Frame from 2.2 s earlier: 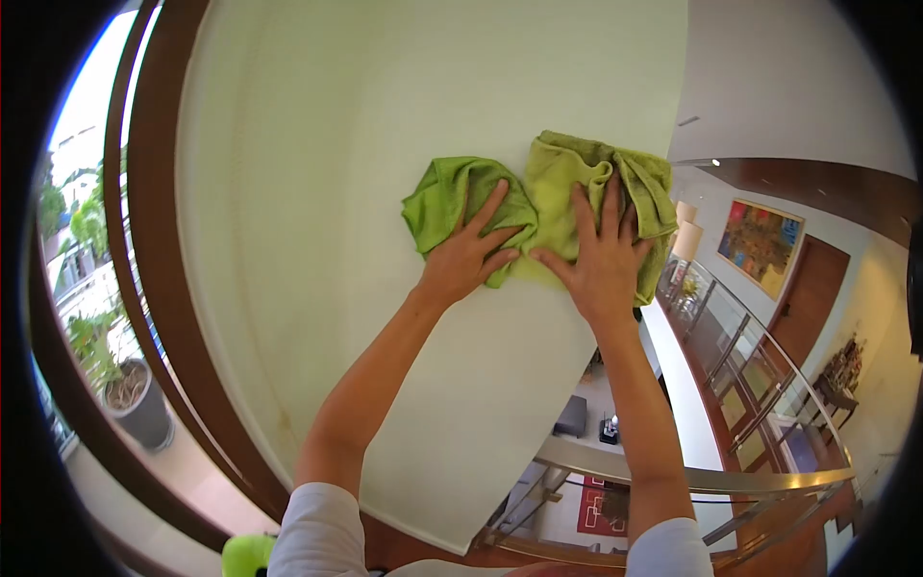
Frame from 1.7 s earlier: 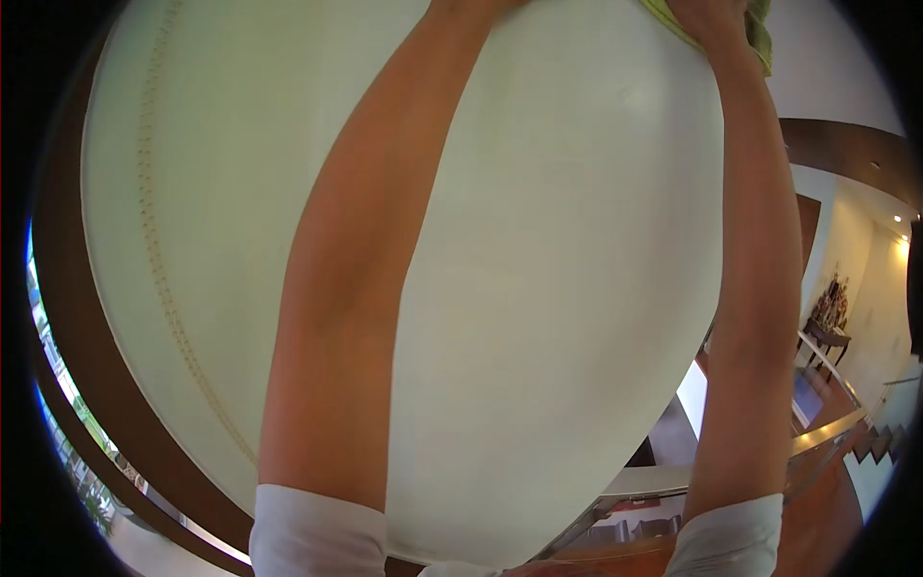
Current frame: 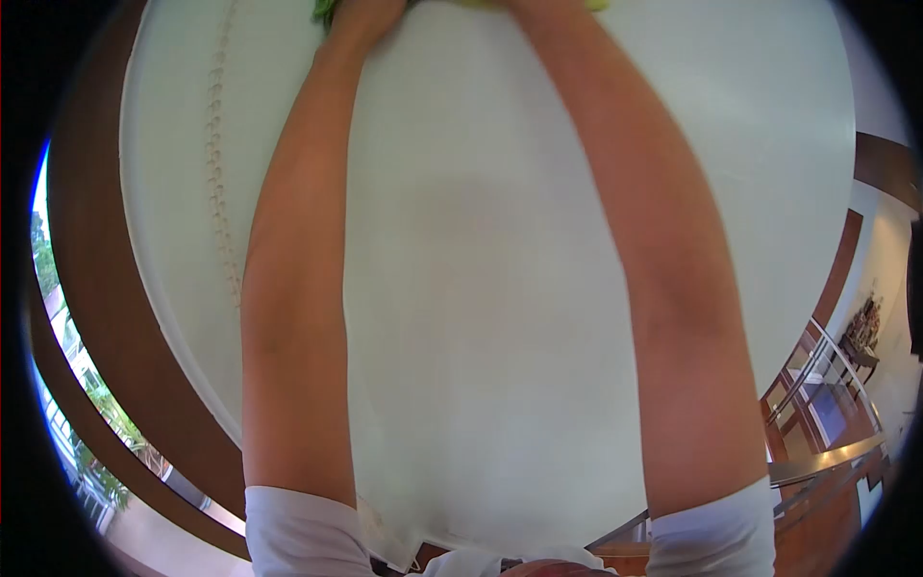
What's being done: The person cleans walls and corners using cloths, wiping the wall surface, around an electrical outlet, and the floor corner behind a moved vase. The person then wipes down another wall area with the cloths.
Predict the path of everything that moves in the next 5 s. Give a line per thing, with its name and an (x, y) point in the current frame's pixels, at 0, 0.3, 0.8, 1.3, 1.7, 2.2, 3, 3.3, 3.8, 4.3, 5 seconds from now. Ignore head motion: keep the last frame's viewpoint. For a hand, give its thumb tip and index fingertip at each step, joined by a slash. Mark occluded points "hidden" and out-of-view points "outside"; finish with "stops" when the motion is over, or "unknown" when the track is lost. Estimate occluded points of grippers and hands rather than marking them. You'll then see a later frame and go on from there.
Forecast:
bright green cloth: (326, 10) (327, 26) (694, 117) (605, 486) (776, 357) (695, 493) (772, 435) (690, 473) (431, 453) (390, 500) (417, 479)
pale yellow-green cloth: (555, 4) (544, 19) (828, 170) (714, 470) (834, 374) (760, 492) (702, 482) (782, 473) (568, 434) (503, 487) (566, 479)
left hand: outside outside (778, 160)/(761, 125) (659, 504)/(659, 484) (814, 370)/(823, 332) (709, 513)/(706, 506) (785, 459)/(787, 437) (724, 489)/(711, 478) (499, 450)/(473, 417) (450, 497)/(420, 475) (501, 495)/(485, 462)
right hand: outside outside (793, 156)/(821, 110) (687, 508)/(691, 486) (831, 382)/(853, 342) (746, 512)/(771, 464) (703, 491)/(693, 471) (751, 492)/(788, 457) (529, 480)/(520, 454) (485, 529)/(469, 512) (539, 509)/(516, 486)

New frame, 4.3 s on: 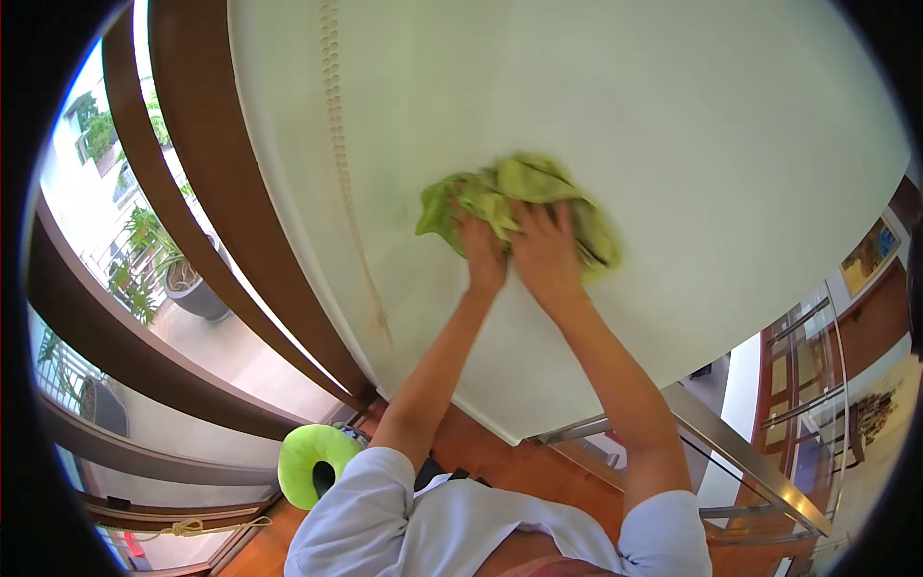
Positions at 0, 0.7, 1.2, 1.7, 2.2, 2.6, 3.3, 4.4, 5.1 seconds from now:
bright green cloth: (450, 209) (486, 174) (476, 120) (561, 226) (430, 103) (417, 130) hidden (593, 176) (650, 206)
pale yellow-green cloth: (548, 206) (600, 205) (588, 147) (654, 274) (520, 111) (510, 120) (554, 18) (705, 231) (734, 270)
left hand: (499, 225)/(483, 191) (545, 210)/(543, 171) (535, 144)/(533, 109) (607, 275)/(604, 255) (485, 112)/(471, 85) (477, 131)/(460, 102) (493, 8)/(490, 3) (654, 224)/(645, 192) (673, 238)/(665, 208)
right hand: (520, 243)/(513, 223) (570, 232)/(560, 198) (557, 166)/(543, 132) (618, 293)/(624, 263) (490, 138)/(481, 113) (488, 149)/(477, 130) (495, 6)/outside (659, 247)/(668, 214) (688, 279)/(714, 245)

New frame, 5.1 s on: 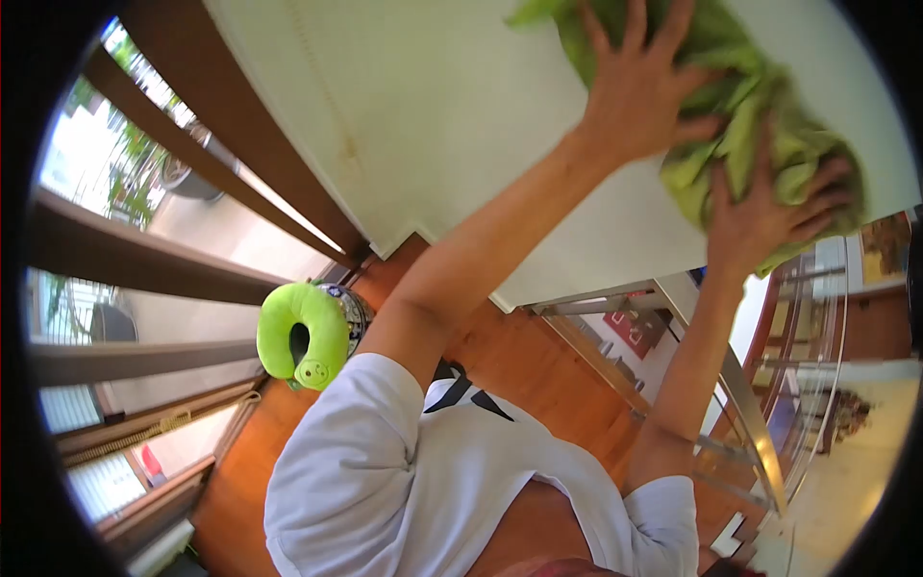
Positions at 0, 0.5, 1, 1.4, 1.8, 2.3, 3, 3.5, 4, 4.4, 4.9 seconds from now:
bright green cloth: (663, 50) (555, 156) (528, 184) (505, 207) (506, 263) (512, 271) (580, 251) (590, 270) (591, 290) (553, 286) (509, 203)
pale yellow-green cloth: (772, 166) (659, 214) (606, 234) (579, 263) (548, 297) (555, 297) (625, 312) (619, 305) (596, 301) (570, 324) (581, 257)
left hand: (693, 99)/(685, 58) (596, 200)/(596, 189) (574, 227)/(562, 191) (557, 259)/(549, 230) (536, 290)/(528, 268) (534, 291)/(535, 273) (595, 283)/(602, 278) (600, 301)/(607, 296) (594, 316)/(595, 310) (561, 309)/(566, 302) (564, 224)/(557, 206)
right hand: (707, 157)/(749, 122) (613, 209)/(649, 189) (589, 237)/(605, 215) (570, 276)/(578, 258) (541, 306)/(546, 295) (542, 305)/(547, 298) (610, 298)/(637, 307) (630, 308)/(642, 290) (611, 287)/(611, 272) (561, 320)/(582, 315) (559, 232)/(582, 226)

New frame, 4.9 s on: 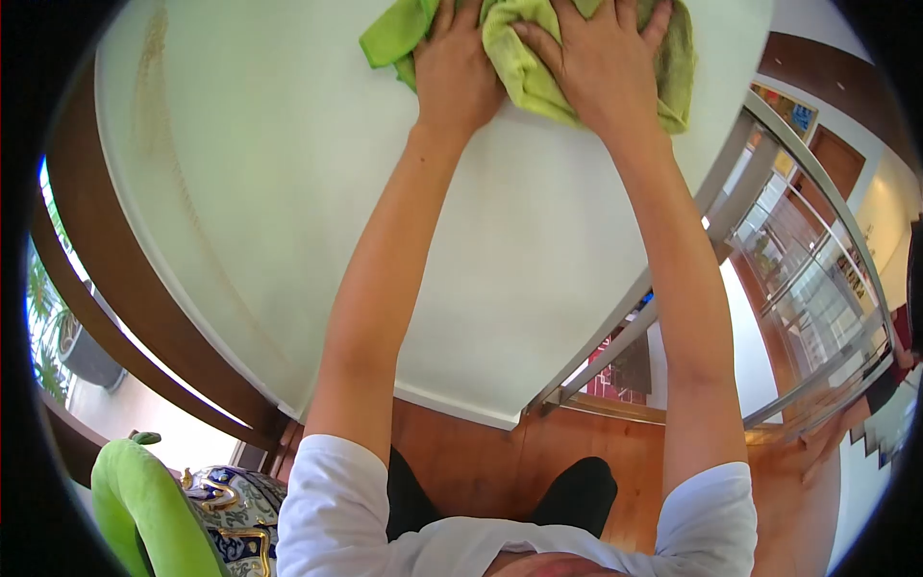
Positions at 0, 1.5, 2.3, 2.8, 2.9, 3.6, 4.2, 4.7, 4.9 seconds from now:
bright green cloth: (401, 35) (289, 235) (408, 245) (383, 287) (372, 280) (377, 227) (386, 172) (409, 206) (419, 221)
pale yellow-green cloth: (591, 61) (370, 182) (522, 244) (462, 273) (451, 272) (352, 267) (585, 215) (578, 234) (578, 280)
left hand: (522, 30)/outside (349, 200)/(314, 186) (477, 253)/(446, 217) (430, 283)/(404, 268) (423, 284)/(395, 270) (367, 267)/(348, 256) (403, 152)/(381, 135) (482, 110)/(444, 68) (480, 120)/(444, 80)
right hand: (523, 22)/outside (358, 208)/(348, 199) (501, 281)/(492, 268) (455, 311)/(446, 296) (437, 306)/(425, 270) (333, 273)/(335, 240) (547, 244)/(551, 225) (553, 268)/(559, 248) (568, 313)/(568, 298)

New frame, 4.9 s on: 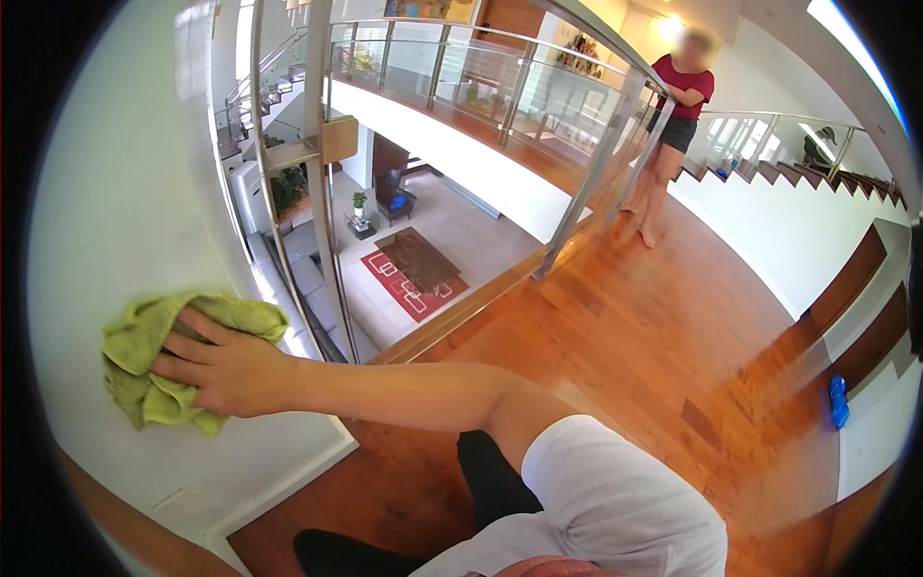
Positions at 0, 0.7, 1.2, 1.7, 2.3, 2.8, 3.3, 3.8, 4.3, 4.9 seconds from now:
bright green cloth: (84, 425) (134, 443) (157, 471) (162, 473) (165, 473) (164, 475) (169, 473) (167, 475) (180, 467) (178, 464)
pale yellow-green cloth: (185, 356) (216, 371) (204, 404) (216, 424) (221, 425) (221, 427) (235, 433) (256, 410) stops
right hand: (209, 403)/(194, 389) (222, 412)/(196, 403) (218, 446)/(182, 430) (229, 452)/(201, 443) (231, 456)/(204, 444) (235, 458)/(214, 446) (252, 462)/(231, 454) (271, 446)/(260, 439) (272, 446)/(256, 436) (269, 448)/(247, 436)

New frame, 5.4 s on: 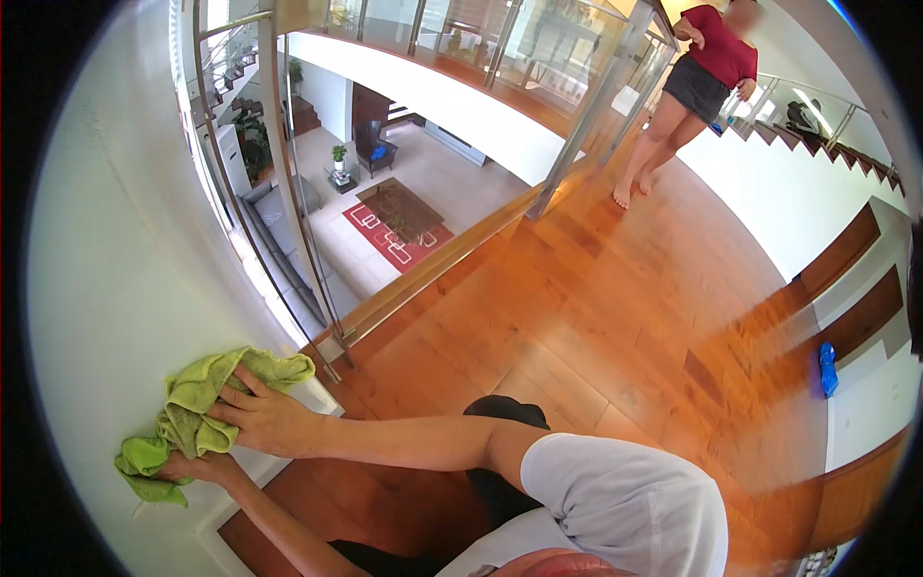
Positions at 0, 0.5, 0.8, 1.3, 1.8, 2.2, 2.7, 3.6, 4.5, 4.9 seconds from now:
right hand: (240, 440)/(210, 424) (239, 439)/(212, 425) (241, 439)/(218, 429) (239, 438)/(218, 426) (241, 439)/(220, 428) (240, 440)/(215, 424) (240, 439)/(213, 424) (240, 437)/(217, 425) (241, 439)/(220, 426) (216, 425)/(189, 402)

